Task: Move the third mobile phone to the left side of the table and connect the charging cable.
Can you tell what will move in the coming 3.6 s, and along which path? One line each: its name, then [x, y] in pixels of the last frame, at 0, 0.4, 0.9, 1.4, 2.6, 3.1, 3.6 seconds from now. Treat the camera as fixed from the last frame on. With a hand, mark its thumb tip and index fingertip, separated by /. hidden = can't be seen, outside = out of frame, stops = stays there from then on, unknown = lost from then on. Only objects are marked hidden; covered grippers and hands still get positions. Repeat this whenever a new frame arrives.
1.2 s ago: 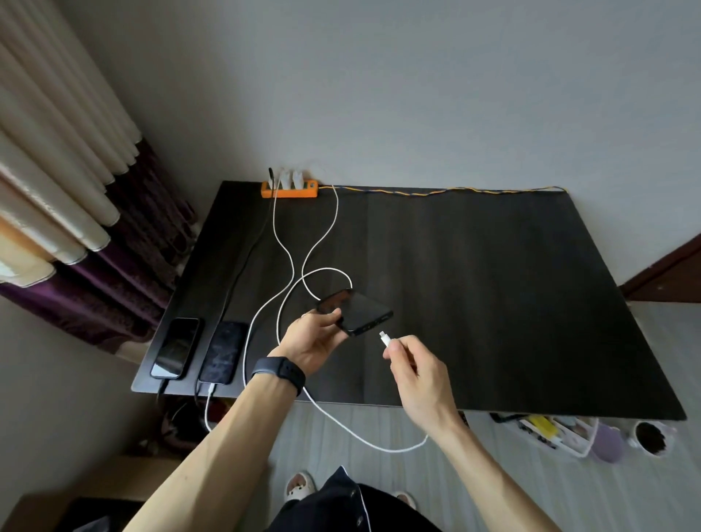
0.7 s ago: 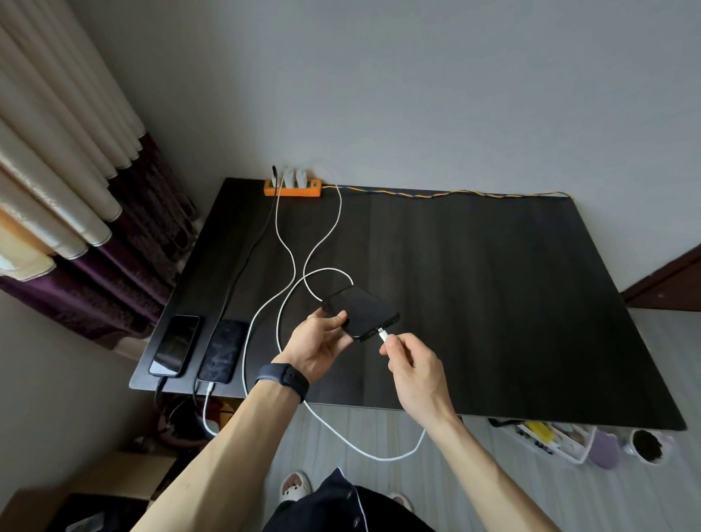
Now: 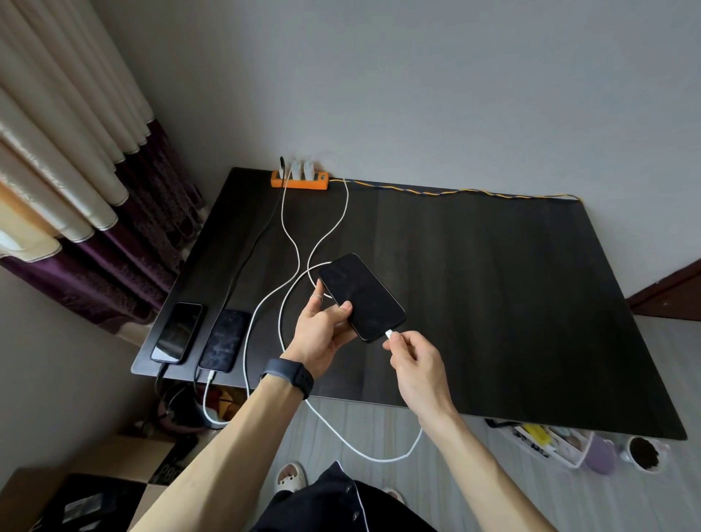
black smartphone: [363, 296] [329, 307] [229, 360] [249, 353] [267, 334] stops
white charging cable: [282, 310] [291, 379] [261, 302] [294, 297] [320, 290] stops
left hand: [353, 308]/[333, 277] [314, 316]/[304, 276] [213, 370]/[205, 333] [231, 359]/[234, 323] [283, 363]/[259, 332] [281, 361]/[261, 330] [286, 350]/[266, 323]
right hand: [395, 333]/[385, 351] [352, 357]/[344, 372] [268, 381]/[261, 361] [325, 363]/[328, 346] [301, 385]/[305, 345] [302, 384]/[305, 345] [312, 356]/[313, 336]

